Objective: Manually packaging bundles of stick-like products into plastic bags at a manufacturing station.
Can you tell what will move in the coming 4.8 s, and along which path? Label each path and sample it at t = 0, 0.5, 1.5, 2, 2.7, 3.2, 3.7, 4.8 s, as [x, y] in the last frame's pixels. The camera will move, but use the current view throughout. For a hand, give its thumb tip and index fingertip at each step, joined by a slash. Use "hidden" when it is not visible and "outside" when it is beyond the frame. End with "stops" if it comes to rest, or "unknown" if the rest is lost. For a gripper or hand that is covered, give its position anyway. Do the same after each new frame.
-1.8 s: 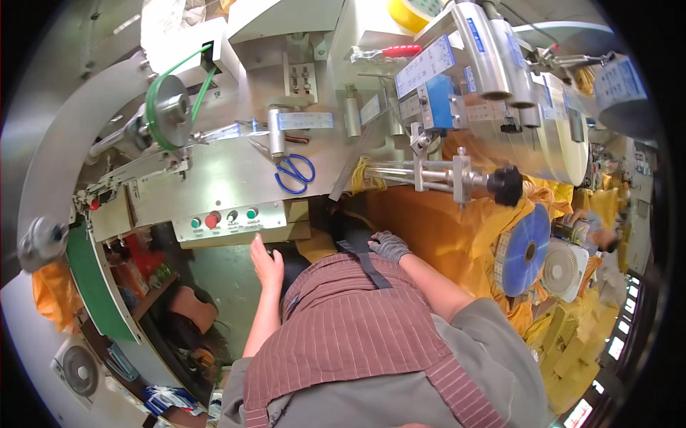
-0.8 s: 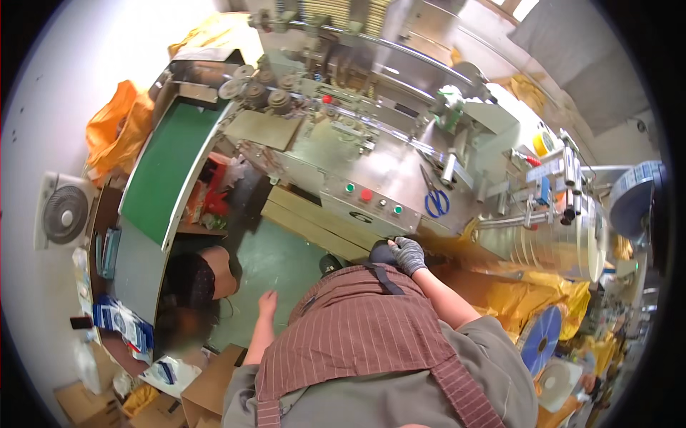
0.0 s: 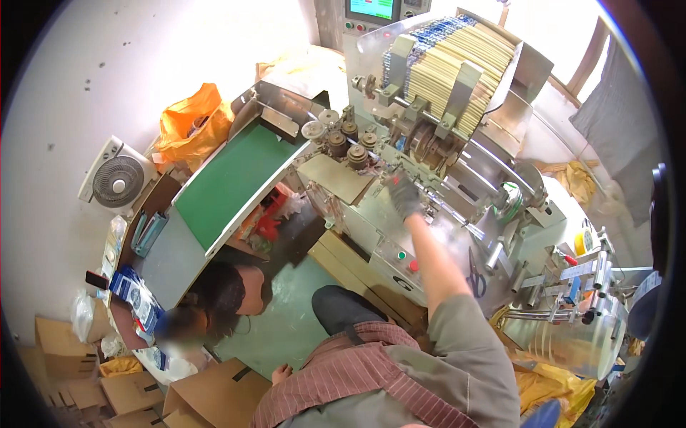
left hand: [291, 367]/[288, 365] [293, 364]/[291, 365] [299, 361]/[302, 361] [312, 359]/[312, 360] [301, 334]/[300, 335] [280, 321]/[278, 318] [283, 261]/[284, 259] [311, 121]/[312, 121]
right hand: [389, 181]/[397, 180] [411, 245]/[416, 239] [211, 281]/[211, 273] [194, 255]/[197, 248] [532, 194]/[527, 198] [528, 198]/[527, 207] [528, 208]/[527, 215] [383, 259]/[405, 264]

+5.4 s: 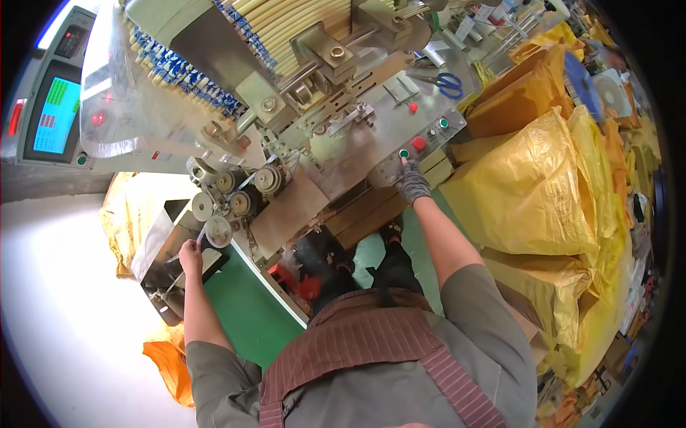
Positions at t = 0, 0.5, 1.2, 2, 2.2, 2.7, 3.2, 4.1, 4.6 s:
long strip of blue-and-white wrapper film: [202, 234] [196, 255] [199, 341] [334, 333] [354, 318] [177, 409] [182, 377] hidden hidden
single blue-and-white chopstick sleeve: hidden hidden hidden hidden [207, 307] [207, 307] [207, 307] [229, 332] [205, 379]
left hand: [198, 243]/[194, 247] [190, 274]/[188, 278] [221, 380]/[220, 385] [344, 321]/[343, 321] [351, 347]/[342, 332] outside/[180, 425] [185, 391]/[174, 395] [225, 333]/[224, 333] [198, 384]/[196, 389]

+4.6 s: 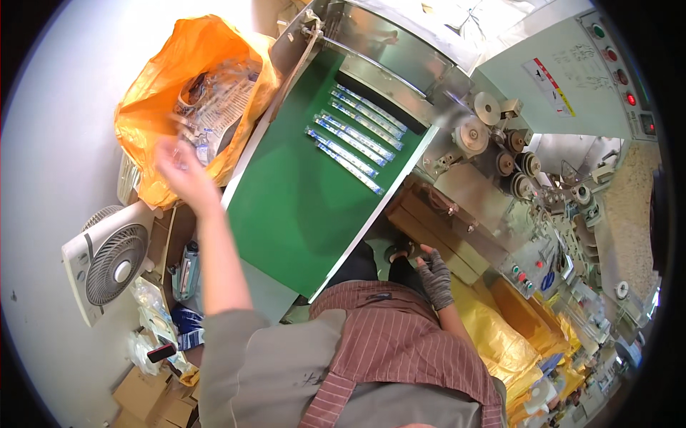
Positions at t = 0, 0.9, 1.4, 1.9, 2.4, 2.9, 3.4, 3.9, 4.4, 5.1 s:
bundle of wrapped chopsticks: [349, 153] [323, 193] [313, 196] [311, 191] [309, 195] [311, 194] [315, 191] [316, 188] [310, 199] [322, 163]
left hand: [185, 144]/[168, 142] [310, 183]/[305, 189] [299, 187]/[292, 188] [296, 185]/[292, 186] [293, 188]/[289, 191] [297, 185]/[290, 187] [308, 182]/[292, 184] [310, 182]/[297, 181] [302, 191]/[290, 190] [328, 155]/[284, 175]
right hand: [417, 260]/[420, 248] [420, 265]/[424, 252] [425, 265]/[428, 252] [431, 265]/[434, 253] [429, 263]/[431, 251] [427, 263]/[430, 250] [429, 263]/[432, 251] [431, 264]/[433, 252] [429, 264]/[433, 252] [424, 263]/[426, 252]

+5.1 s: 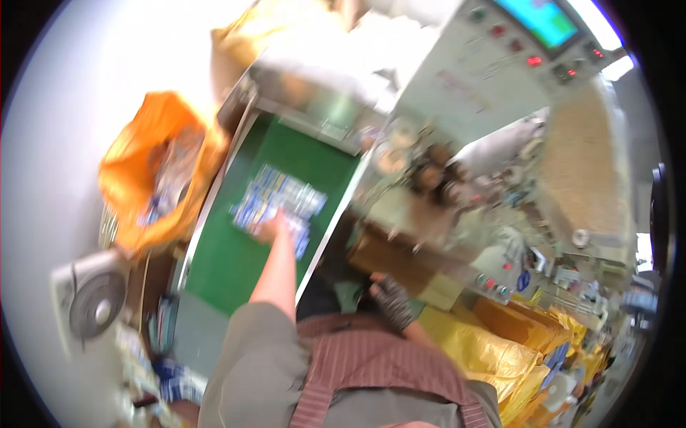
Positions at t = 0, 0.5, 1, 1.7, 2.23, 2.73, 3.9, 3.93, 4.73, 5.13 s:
bundle of wrapped chopsticks: [275, 212] [277, 215] [256, 246] [241, 274] [274, 254] [302, 277] [259, 367] [255, 370] [223, 416] [189, 392]
left hand: [281, 206]/[246, 226] [287, 189]/[251, 211] [252, 237]/[237, 245] [235, 265]/[224, 268] [273, 247]/[273, 237] [305, 286]/[316, 260] [261, 379]/[253, 359] [257, 382]/[248, 362] [220, 412]/[217, 405] [190, 389]/[189, 388]
right hand: [375, 289]/[376, 278] [429, 219]/[431, 207] [514, 84]/[517, 75] [535, 27]/[542, 14] [430, 105]/[429, 93] [304, 257]/[301, 253] [231, 352]/[230, 338] [227, 358]/[226, 343] [213, 409]/[215, 397] [239, 379]/[245, 365]

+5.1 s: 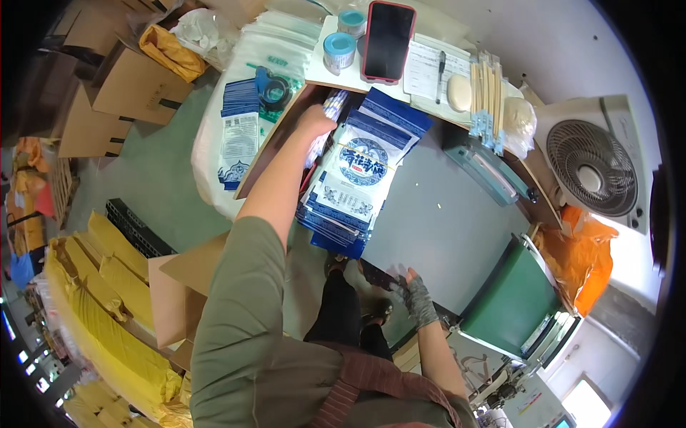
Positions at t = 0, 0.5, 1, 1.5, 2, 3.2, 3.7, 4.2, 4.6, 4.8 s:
left hand: [330, 127]/[325, 119] [300, 155]/[295, 141] [417, 296]/[422, 290] [464, 319]/[469, 308] [503, 315]/[508, 300] [507, 304]/[509, 287] [514, 303]/[513, 284] stops
right hand: [406, 274]/[406, 267] [416, 280]/[418, 274] [409, 329]/[413, 318] [443, 370]/[442, 362] [455, 391]/[455, 387] [480, 379]/[478, 373] [481, 384]/[479, 379] stops

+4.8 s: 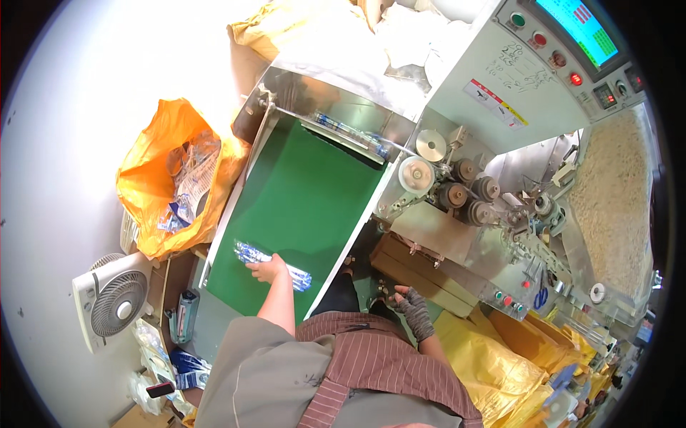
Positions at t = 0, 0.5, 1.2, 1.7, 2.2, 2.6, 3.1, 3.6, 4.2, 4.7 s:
bundle of wrapped chopsticks: [272, 266] [265, 275] [263, 275] [266, 271] [266, 267] [268, 266] [311, 271] [315, 300] [268, 328] [288, 316]
right hand: [397, 295]/[395, 289] [401, 292]/[401, 286] [402, 299]/[402, 291] [403, 303]/[403, 294] [403, 303]/[403, 295] [402, 300]/[402, 293] [385, 286]/[385, 276] [323, 276]/[317, 267] [270, 291]/[279, 296] [295, 267]/[296, 266]

